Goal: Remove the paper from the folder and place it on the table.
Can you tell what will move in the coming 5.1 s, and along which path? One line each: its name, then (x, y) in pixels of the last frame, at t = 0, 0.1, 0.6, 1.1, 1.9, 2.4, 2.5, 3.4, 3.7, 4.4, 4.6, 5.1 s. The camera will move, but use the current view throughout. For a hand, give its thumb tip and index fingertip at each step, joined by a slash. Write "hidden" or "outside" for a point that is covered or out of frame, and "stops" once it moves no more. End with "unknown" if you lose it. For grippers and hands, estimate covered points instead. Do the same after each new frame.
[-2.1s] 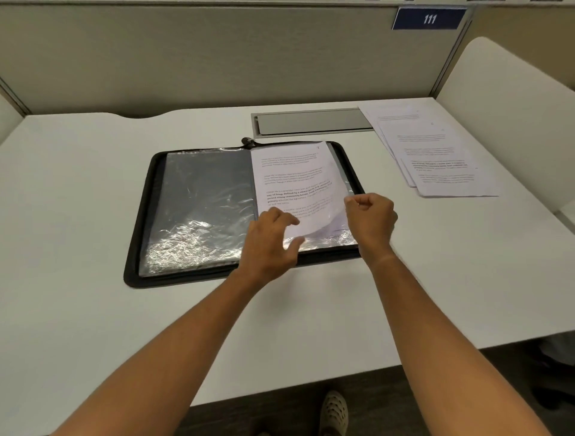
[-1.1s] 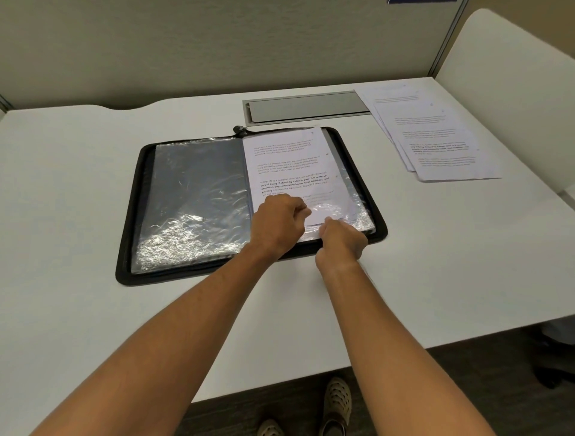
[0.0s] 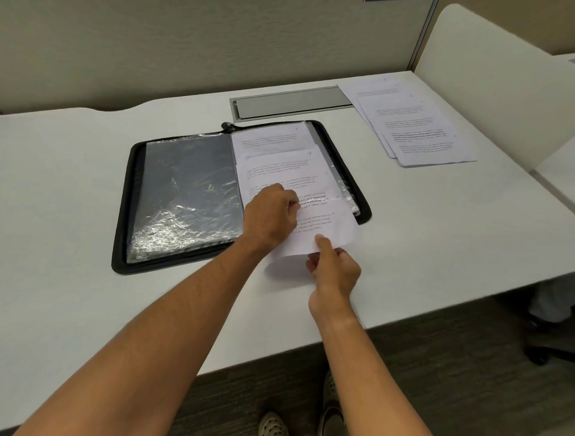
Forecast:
printed paper sheet: (295, 200) (295, 201) (301, 217) (442, 78) (429, 149) (432, 131) (430, 131) (426, 135) stops
clear plastic sleeve: (287, 173) (288, 174) (284, 166) (282, 177) (282, 177) (282, 177) (282, 177) (246, 162) (187, 176) (185, 195) stops
left hand: (296, 202)/(296, 199) (295, 203)/(295, 198) (254, 198)/(256, 198) (214, 218)/(223, 213) (314, 215)/(306, 201) (336, 214)/(320, 200) (337, 217)/(323, 201) (223, 170)/(226, 171) (146, 223)/(149, 220) (289, 209)/(285, 198) (290, 203)/(286, 203) (290, 191)/(284, 198)
right hand: (315, 237)/(317, 238) (307, 236)/(312, 234) (326, 217)/(327, 214) (509, 125)/(516, 97) (433, 191)/(440, 188) (451, 160)/(459, 164) (449, 157)/(459, 162) (355, 178)/(354, 174) (337, 195)/(343, 187) (328, 159)/(332, 159) (327, 160)/(334, 161) (304, 214)/(300, 211)

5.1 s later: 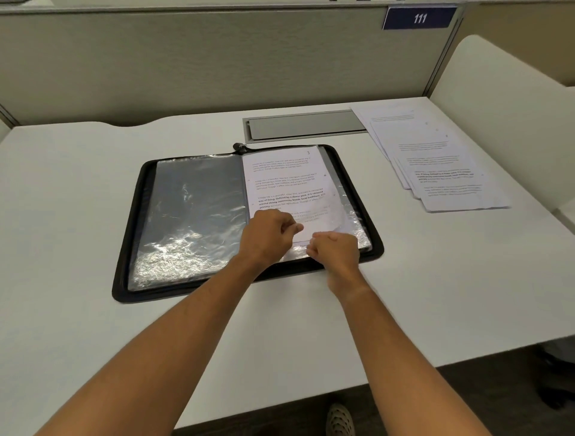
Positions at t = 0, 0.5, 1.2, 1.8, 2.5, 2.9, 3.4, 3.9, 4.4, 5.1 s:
printed paper sheet: (291, 191) (292, 190) (305, 245) (342, 251) (487, 124) (449, 204) (459, 180) stops
clear plastic sleeve: (296, 196) (297, 196) (297, 200) (297, 200) (297, 200) (297, 200) (297, 200) (300, 201) (296, 198) (210, 205)
left hand: (300, 224)/(294, 230) (301, 228)/(297, 231) (248, 261)/(245, 245) (237, 288)/(231, 255) (297, 263)/(275, 219) (334, 253)/(322, 216) (345, 252)/(334, 231) (341, 242)/(338, 241) (322, 218)/(322, 208) (295, 250)/(296, 237)
right hand: (313, 248)/(310, 247) (308, 228)/(312, 232) (323, 285)/(324, 281) (354, 275)/(363, 263) (469, 206)/(482, 208) (456, 234)/(471, 235) (473, 206)/(484, 210) (484, 207)/(504, 222) (334, 196)/(342, 220) (228, 212)/(225, 208)

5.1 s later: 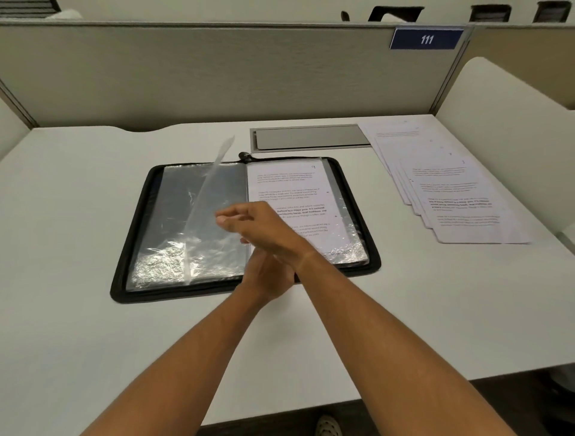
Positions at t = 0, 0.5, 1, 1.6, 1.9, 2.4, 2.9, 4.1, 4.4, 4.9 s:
printed paper sheet: (295, 204) (296, 202) (292, 203) (295, 217) (300, 260) (310, 272) (448, 205) (463, 201) (464, 207) (464, 207)
clear plastic sleeve: (211, 211) (194, 223) stops
left hand: (292, 260)/(293, 247) (293, 244)/(295, 247) (292, 238)/(293, 241) (285, 256)/(285, 246) (265, 269)/(262, 255) (231, 302)/(237, 268) (261, 288)/(256, 259) (354, 259)/(337, 238) (355, 257)/(347, 250) (337, 242)/(335, 245)
right hand: (227, 219)/(224, 214) (335, 243)/(328, 244) (308, 260)/(310, 254) (314, 269)/(314, 272) (328, 311)/(323, 315) (317, 300)/(331, 290) (486, 210)/(505, 176) (482, 233)/(495, 237) (484, 234)/(535, 256) (383, 224)/(390, 214)

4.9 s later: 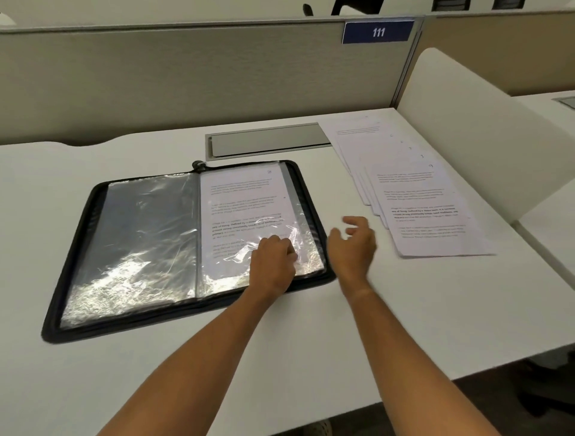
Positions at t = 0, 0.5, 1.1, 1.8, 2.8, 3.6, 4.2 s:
clear plastic sleeve: (252, 223) (171, 211) (139, 245) stops
clear plastic sleeve: hidden (252, 224) (249, 220) (249, 221) (248, 218) (246, 213) (249, 218)
left hand: (292, 253)/(290, 256) (96, 266)/(101, 264) (248, 275)/(244, 259) (251, 256)/(244, 261) (254, 259)/(247, 263) stops
right hand: (336, 231)/(343, 219) (295, 257)/(301, 247) (290, 225)/(297, 223) (261, 277)/(260, 272) (277, 253)/(285, 256) (283, 247)/(282, 243) (290, 266)/(286, 262)

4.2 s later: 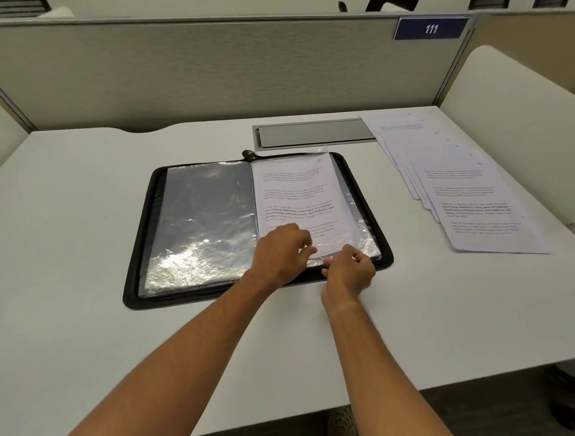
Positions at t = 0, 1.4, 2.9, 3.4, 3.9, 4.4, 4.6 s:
printed paper sheet: (301, 202) (328, 263) (484, 220) (489, 216) stops
clear plastic sleeve: (305, 205) (301, 208) (301, 208) (310, 211) (255, 196) (202, 213) (202, 225)
left hand: (315, 244)/(308, 244) (238, 324)/(231, 292) (351, 261)/(346, 241) (353, 240)/(353, 243) (227, 210)/(226, 210) (148, 272)/(129, 253) (221, 250)/(215, 232)
right hand: (350, 251)/(344, 248) (348, 328)/(356, 310) (509, 267)/(517, 268) (526, 259)/(553, 269) (382, 238)/(379, 230) (354, 242)/(360, 235) (357, 230)/(358, 233)

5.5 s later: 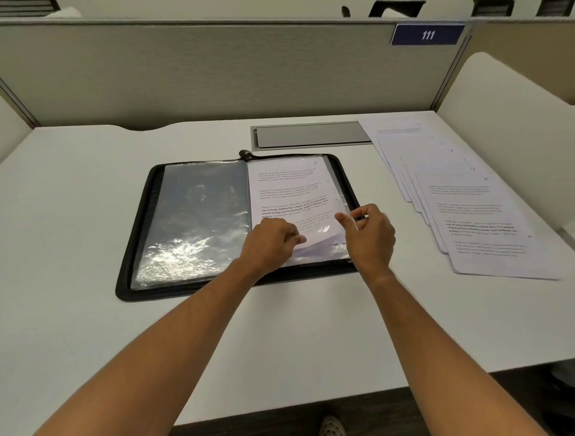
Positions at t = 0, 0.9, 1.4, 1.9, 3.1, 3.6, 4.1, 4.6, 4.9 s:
printed paper sheet: (296, 200) (294, 201) (296, 239) (299, 266) (523, 178) (484, 215) (495, 229) stops
clear plastic sleeve: (300, 204) (298, 206) (300, 209) (298, 209) (298, 209) (298, 209) (298, 209) (302, 206) (227, 204)
left hand: (304, 236)/(297, 239) (304, 233)/(297, 237) (270, 266)/(266, 252) (212, 305)/(215, 278) (285, 253)/(278, 232) (312, 248)/(304, 229) (347, 261)/(332, 244) (310, 218)/(313, 221) (184, 227)/(187, 227)
right hand: (341, 210)/(354, 211) (323, 240)/(322, 242) (343, 293)/(336, 295) (303, 305)/(317, 293) (563, 155)/outside (492, 249)/(505, 248) (512, 276)/(532, 278) (434, 240)/(440, 232) (350, 243)/(352, 245)

